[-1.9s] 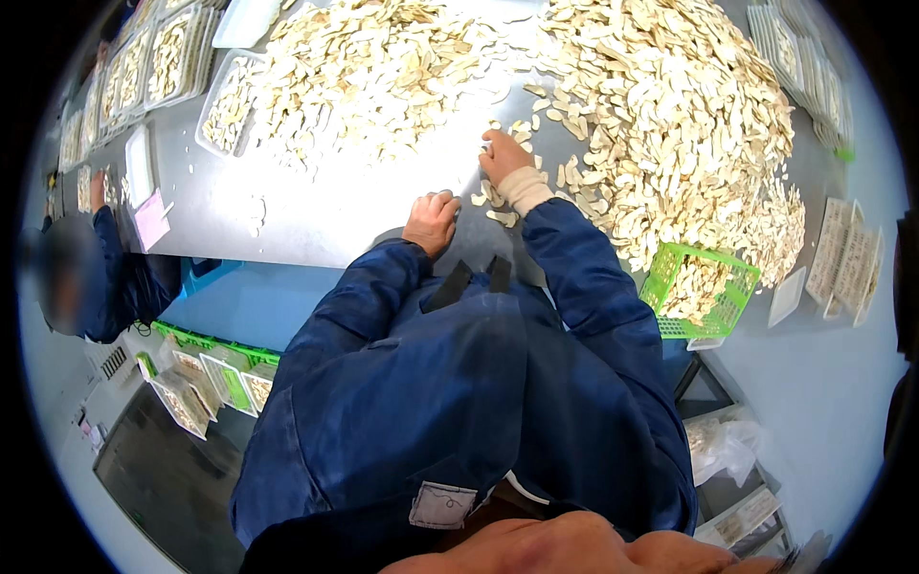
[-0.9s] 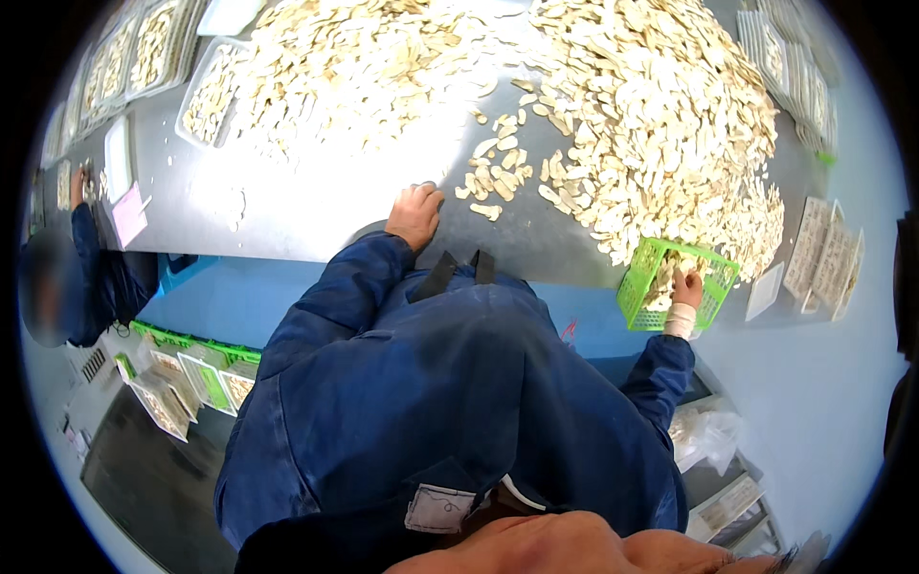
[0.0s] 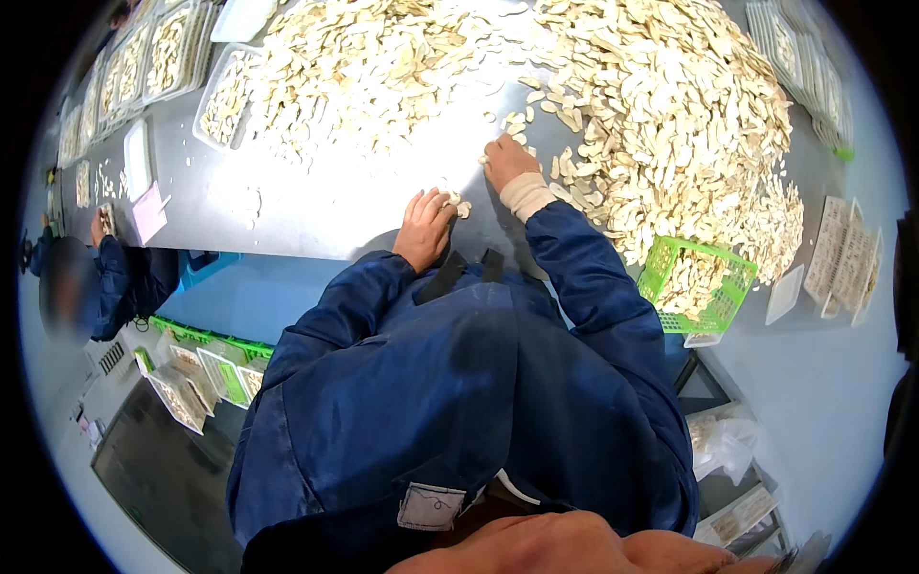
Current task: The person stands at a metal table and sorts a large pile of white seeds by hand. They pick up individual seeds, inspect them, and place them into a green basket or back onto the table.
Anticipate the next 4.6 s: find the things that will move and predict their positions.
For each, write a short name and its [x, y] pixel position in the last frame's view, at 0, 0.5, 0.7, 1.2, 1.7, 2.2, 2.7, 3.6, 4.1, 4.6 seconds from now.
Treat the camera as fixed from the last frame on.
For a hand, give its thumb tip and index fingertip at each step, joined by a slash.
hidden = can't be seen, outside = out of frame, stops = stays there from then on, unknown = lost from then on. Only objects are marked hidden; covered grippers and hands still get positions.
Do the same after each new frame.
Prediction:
left hand: [446, 228]/[456, 206] [444, 220]/[453, 204] [446, 219]/[453, 203] [448, 197]/[456, 192] [453, 195]/[466, 201] [455, 197]/[467, 202] [458, 190]/[475, 196] [453, 185]/[472, 186] stops
right hand: [489, 160]/[491, 154] [511, 151]/[512, 148] [518, 151]/[518, 145] [498, 157]/[499, 149] [543, 171]/[543, 162] [532, 176]/[533, 170] [534, 158]/[532, 149] [528, 122]/[526, 111] [495, 130]/[494, 128] [555, 93]/[555, 88]

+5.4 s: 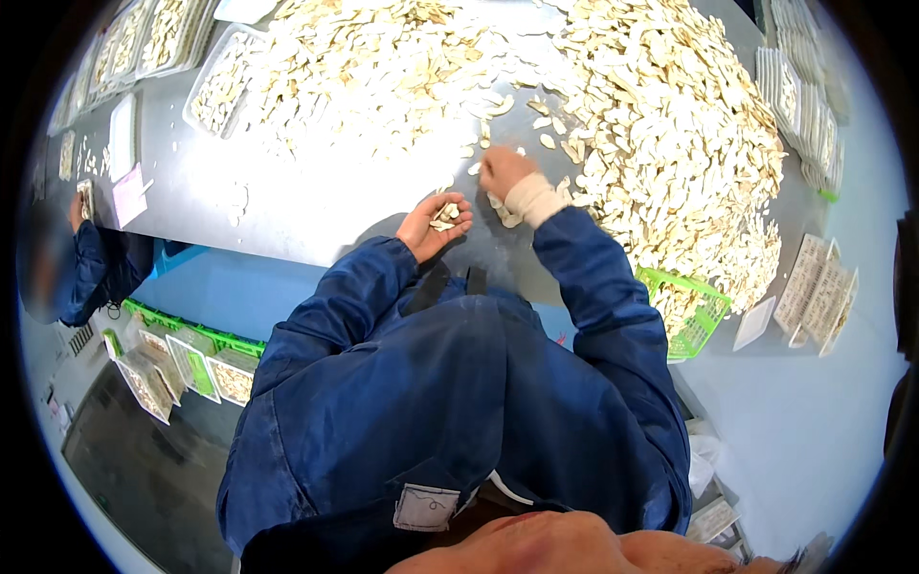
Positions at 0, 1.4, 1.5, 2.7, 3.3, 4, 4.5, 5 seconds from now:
small handful of white seeds: [445, 217] [427, 224] [428, 225] [428, 223] [430, 225] [417, 177] [498, 205] [508, 212]
left hand: [446, 196]/[460, 199] [430, 202]/[440, 213] [431, 201]/[441, 213] [430, 202]/[440, 212] [438, 205]/[446, 219] [417, 156]/[425, 156] [391, 89]/[390, 81] [399, 86]/[392, 79]
right hand: [486, 168]/[489, 168] [531, 100]/[525, 92] [537, 95]/[530, 87] [535, 149]/[538, 145] [527, 186]/[533, 176] [464, 155]/[458, 158] [496, 177]/[490, 188] [509, 187]/[500, 196]

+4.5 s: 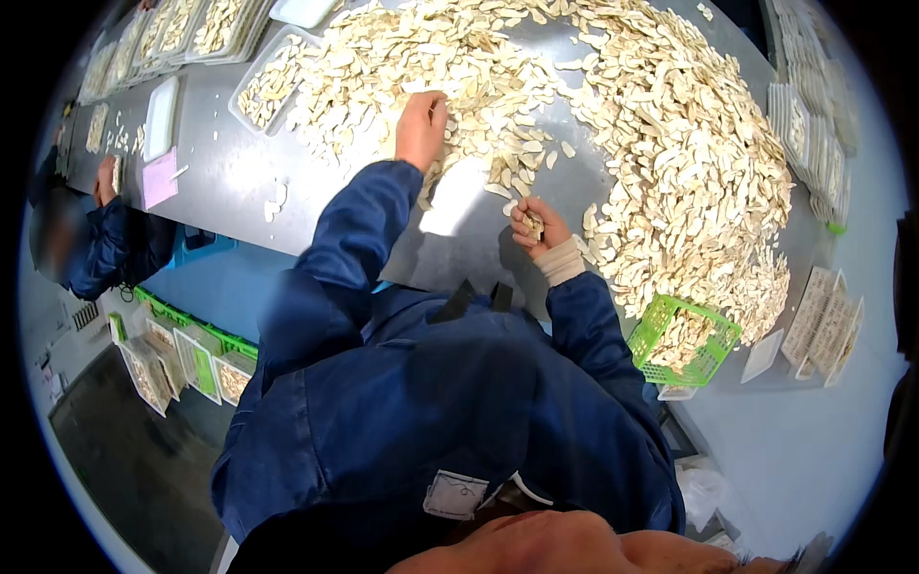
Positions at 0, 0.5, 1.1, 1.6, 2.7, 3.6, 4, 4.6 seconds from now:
small handful of white seeds: [533, 225] [541, 233] [516, 242] [671, 328] hidden hidden hidden hidden
left hand: [443, 107]/[442, 99] [447, 106]/[441, 98] [499, 233]/[507, 223] [527, 278]/[531, 272] [538, 298]/[541, 291] [503, 272]/[506, 265] [519, 247]/[526, 235] [507, 239]/[503, 232]
right hand: [533, 199]/[526, 209] [543, 210]/[534, 217] [525, 214]/[509, 223] [683, 317]/[677, 312] [606, 266]/[629, 252] [567, 225]/[569, 205] [573, 242]/[576, 229] [578, 239]/[579, 223]

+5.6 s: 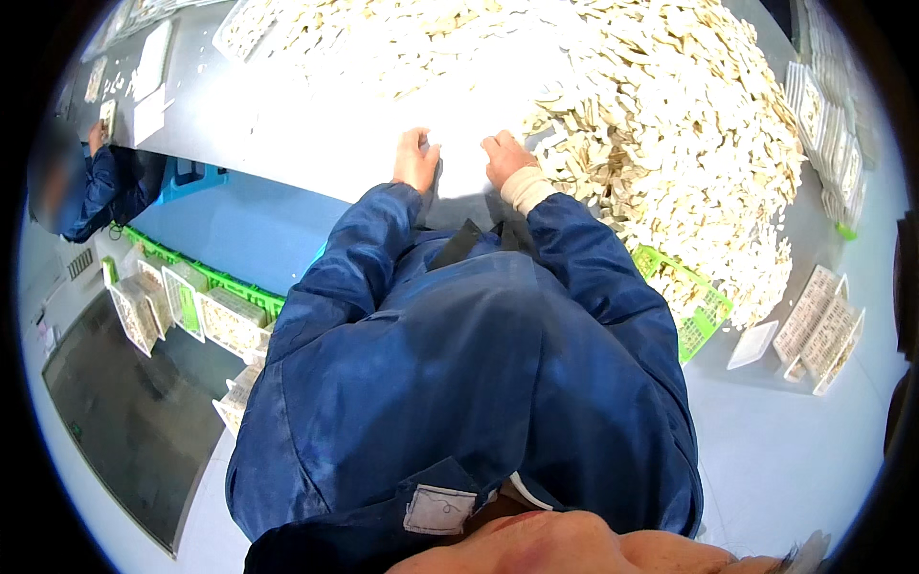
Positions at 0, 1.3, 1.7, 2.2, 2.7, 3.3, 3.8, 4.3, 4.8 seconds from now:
bunch of long white seeds: hidden hidden hidden [571, 91] [609, 106] [582, 103] [510, 102] [556, 97] [572, 152]
left hand: [437, 147]/[427, 130] [432, 136]/[430, 124] [431, 137]/[429, 126] [432, 136]/[431, 125] [433, 136]/[431, 125] [433, 138]/[430, 127] [432, 137]/[431, 126] [439, 124]/[435, 111] [469, 93]/[462, 78]
right hand: [492, 158]/[485, 143] [574, 72]/[576, 64] [572, 88]/[576, 81] [559, 93]/[571, 91] [594, 113]/[592, 110] [575, 99]/[569, 103] [506, 109]/[505, 98] [542, 95]/[539, 104] [558, 153]/[551, 152]

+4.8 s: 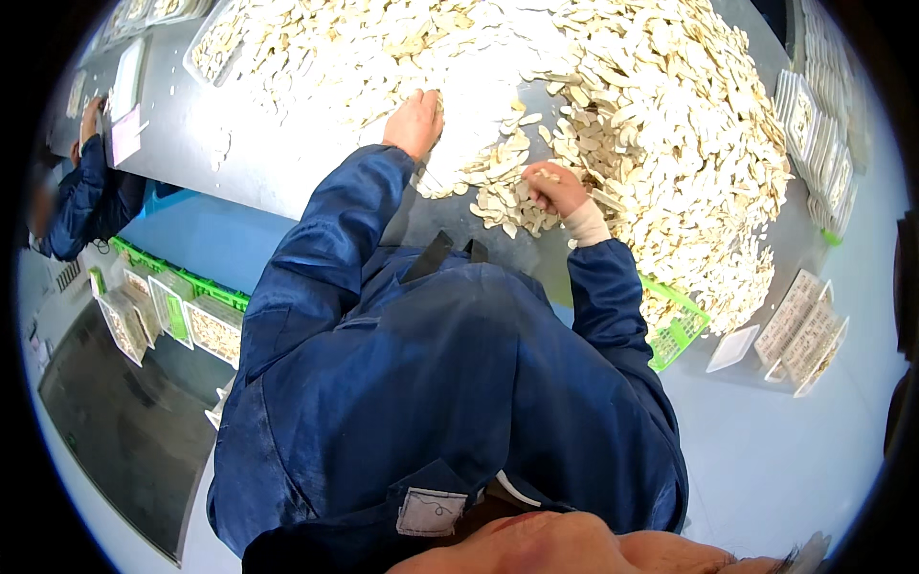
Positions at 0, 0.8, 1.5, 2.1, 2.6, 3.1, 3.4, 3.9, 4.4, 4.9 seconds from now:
bunch of long white seeds: [546, 177] [440, 198] [443, 201] [443, 207] [437, 218] [436, 219] [421, 199] [531, 251] [628, 304] hidden
left hand: [441, 113]/[434, 97] [433, 169]/[452, 182] [436, 179]/[456, 187] [439, 186]/[457, 190] [434, 197]/[450, 201] [432, 197]/[449, 200] [414, 179]/[428, 179] [506, 243]/[519, 236] [499, 227]/[504, 227] [455, 204]/[477, 192]
right hand: [531, 178]/[524, 176] [500, 155]/[500, 142] [504, 135]/[513, 136] [491, 152]/[494, 145] [489, 134]/[490, 122] [485, 137]/[485, 127] [512, 140]/[510, 134] [467, 227]/[471, 199] [638, 294]/[635, 289] [605, 280]/[612, 268]

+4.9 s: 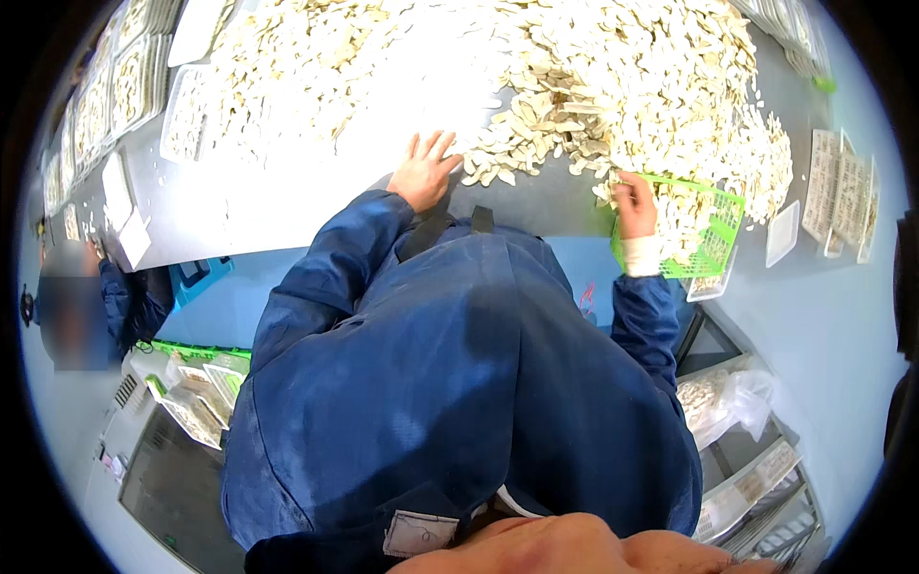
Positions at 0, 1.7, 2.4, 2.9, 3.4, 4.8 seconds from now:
a few white seeds: hidden hidden hidden [499, 160] [517, 168] [519, 168]
left hand: [444, 174]/[459, 155] [475, 121]/[464, 116] [430, 131]/[424, 133] [461, 149]/[460, 143] [393, 122]/[389, 113] [393, 124]/[390, 120]
right hand: [618, 191]/[619, 176] [504, 142]/[498, 146] [499, 108]/[501, 104] [502, 138]/[494, 153] [515, 144]/[510, 161] [517, 144]/[512, 160]

